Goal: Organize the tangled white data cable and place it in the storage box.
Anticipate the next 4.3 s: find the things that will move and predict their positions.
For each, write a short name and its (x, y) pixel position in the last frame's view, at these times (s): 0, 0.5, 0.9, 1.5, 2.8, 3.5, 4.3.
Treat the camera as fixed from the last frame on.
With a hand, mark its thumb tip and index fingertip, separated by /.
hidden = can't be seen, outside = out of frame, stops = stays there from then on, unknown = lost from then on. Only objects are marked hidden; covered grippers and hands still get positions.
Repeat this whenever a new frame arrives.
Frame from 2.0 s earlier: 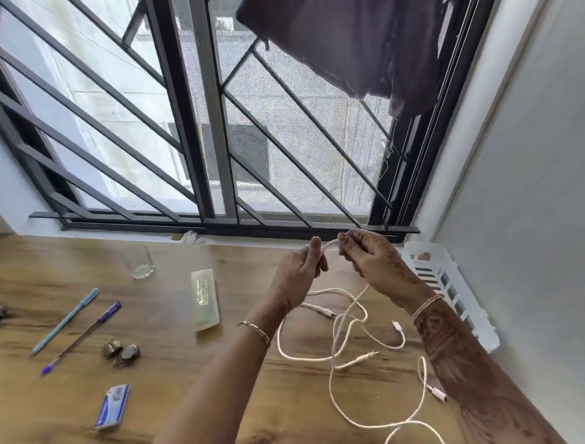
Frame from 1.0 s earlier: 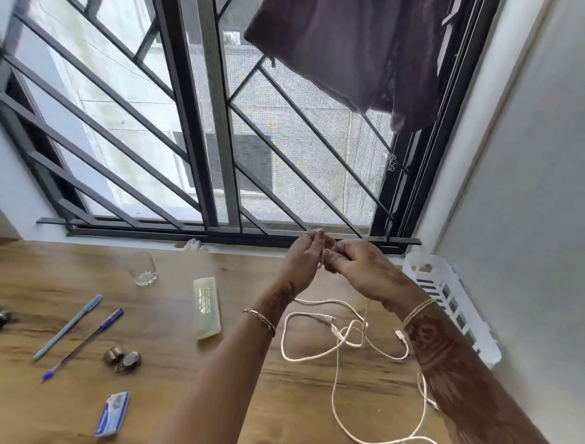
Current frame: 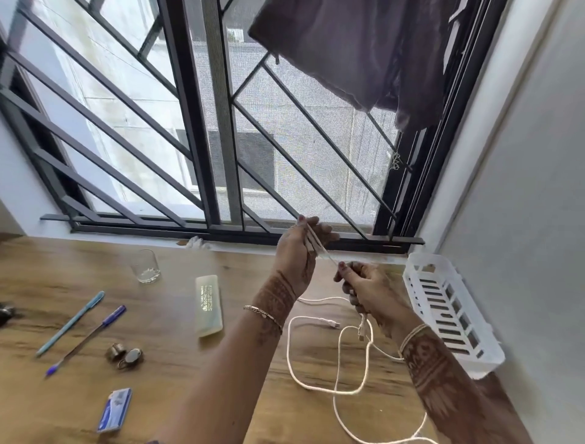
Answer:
white data cable: (324, 252) (328, 250) (328, 274) (322, 273) (328, 276) (319, 276) (323, 276)
left hand: (306, 217)/(322, 226) (342, 240)/(343, 266) (320, 240)/(328, 282) (319, 243)/(314, 268) (337, 249)/(331, 276) (318, 246)/(322, 271) (322, 256)/(325, 262)
right hand: (338, 263)/(335, 280) (334, 275)/(333, 292) (333, 253)/(340, 261) (327, 266)/(316, 265) (332, 266)/(325, 269) (319, 275)/(327, 267) (347, 263)/(348, 258)

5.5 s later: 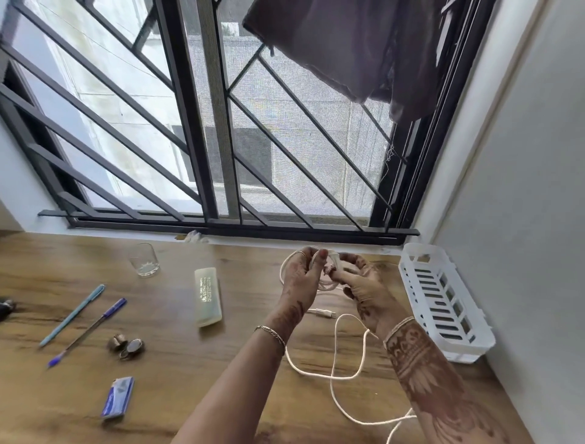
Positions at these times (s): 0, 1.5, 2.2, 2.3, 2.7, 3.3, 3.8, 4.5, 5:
white data cable: (327, 271) (423, 259) (418, 276) (419, 277) (423, 278) (432, 283) stops
white data cable: (358, 422) (358, 422) (358, 422) (358, 422) (358, 422) (358, 422) (353, 415) (372, 387) (355, 345)
left hand: (326, 249)/(328, 261) (409, 263)/(407, 262) (395, 270)/(395, 268) (394, 270)/(395, 267) (385, 266)/(389, 263) (309, 316)/(312, 315) (313, 327)/(315, 325) (337, 301)/(344, 301) (328, 270)/(334, 267)
right hand: (328, 273)/(331, 259) (442, 253)/(437, 253) (436, 266)/(426, 272) (438, 265)/(427, 270) unknown

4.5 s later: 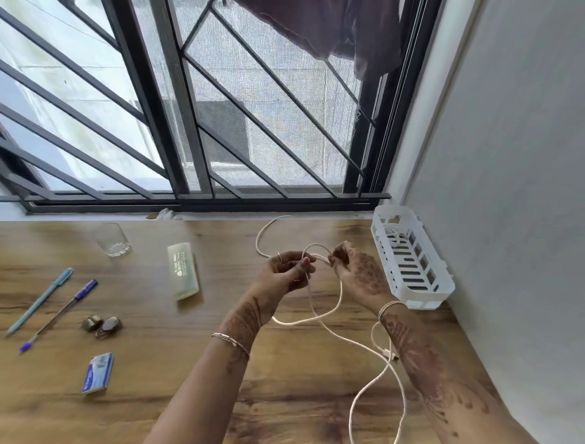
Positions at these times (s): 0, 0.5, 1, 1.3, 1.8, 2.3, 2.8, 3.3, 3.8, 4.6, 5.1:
white data cable: (352, 342) (336, 307) (344, 300) (335, 291) (323, 262) (344, 225) (317, 225) (338, 245) (344, 212) (335, 207) (302, 239)
left hand: (309, 262)/(315, 261) (298, 232)/(303, 229) (310, 214)/(318, 210) (312, 222)/(314, 213) (297, 219)/(295, 219) (296, 182)/(292, 184) (261, 152)/(262, 156) (284, 174)/(283, 180) (274, 175)/(271, 184) (317, 247)/(326, 256) (310, 194)/(321, 171)
right hand: (329, 258)/(331, 255) (335, 237)/(336, 243) (324, 234)/(326, 228) (356, 185)/(349, 195) (364, 184)/(358, 192) (340, 233)/(332, 241) (344, 244)/(342, 249) (341, 250)/(336, 247) (376, 198)/(336, 216) (332, 185)/(327, 177) (295, 216)/(292, 220)

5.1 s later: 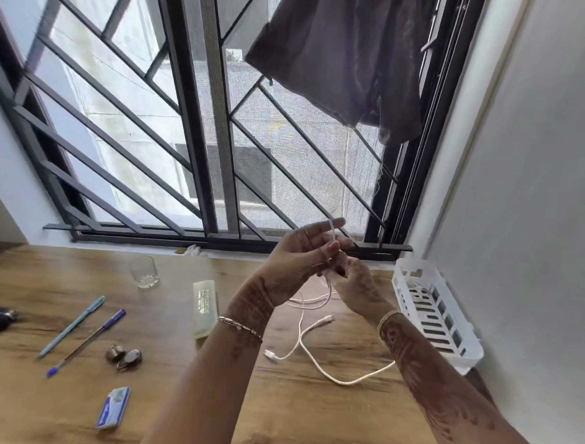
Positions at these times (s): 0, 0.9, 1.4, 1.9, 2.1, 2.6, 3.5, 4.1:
white data cable: (325, 288) (341, 281) (305, 287) (315, 272) (316, 269) (341, 274) (316, 252) (305, 233)
left hand: (337, 247)/(347, 226) (317, 262)/(328, 268) (317, 235)/(314, 255) (301, 220)/(313, 226) (301, 217)/(313, 223) (315, 240)/(318, 256) (302, 212)/(295, 239) (285, 198)/(295, 212)
right hand: (320, 265)/(317, 268) (335, 245)/(331, 261) (331, 228)/(332, 244) (313, 261)/(307, 262) (308, 271)/(305, 274) (312, 258)/(312, 271) (328, 212)/(323, 216) (311, 236)/(313, 241)

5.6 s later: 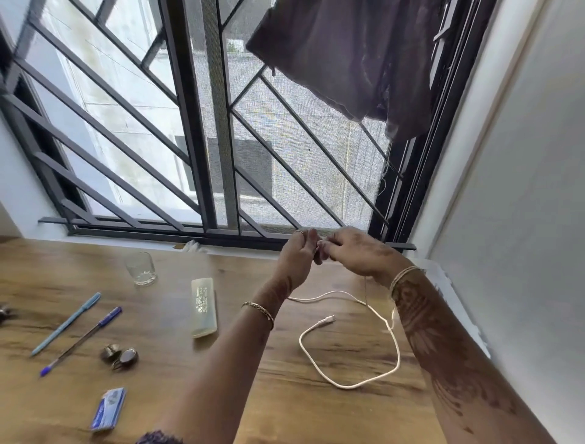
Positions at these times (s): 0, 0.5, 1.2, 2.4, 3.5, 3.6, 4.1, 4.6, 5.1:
white data cable: (319, 245) (318, 247) (320, 255) (310, 263) (311, 267) (311, 266) (311, 264) (313, 267) (314, 271)
left hand: (313, 227)/(320, 251) (304, 218)/(321, 238) (317, 239)/(322, 267) (304, 240)/(290, 260) (307, 242)/(295, 260) (306, 242)/(296, 258) (301, 238)/(309, 254) (298, 238)/(306, 259) (305, 251)/(312, 261)
right hand: (317, 241)/(323, 260) (321, 232)/(320, 244) (317, 254)/(320, 271) (321, 249)/(317, 253) (316, 263)/(316, 259) (315, 262)/(317, 257) (310, 274)/(317, 255) (320, 249)/(322, 263) (334, 254)/(335, 260)

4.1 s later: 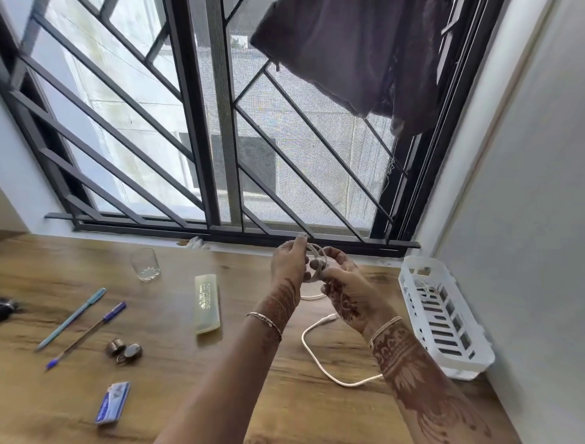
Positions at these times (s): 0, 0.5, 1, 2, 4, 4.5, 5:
white data cable: (314, 262) (316, 265) (317, 268) (320, 264) hidden (437, 317) (437, 317)
left hand: (305, 236)/(313, 251) (301, 235)/(309, 256) (309, 248)/(315, 259) (315, 248)/(323, 257) (420, 291)/(407, 290) (396, 286)/(395, 286) (342, 300)/(350, 306)
right hand: (314, 271)/(320, 252) (323, 247)/(325, 261) (338, 252)/(338, 258) (311, 275)/(317, 271) unknown

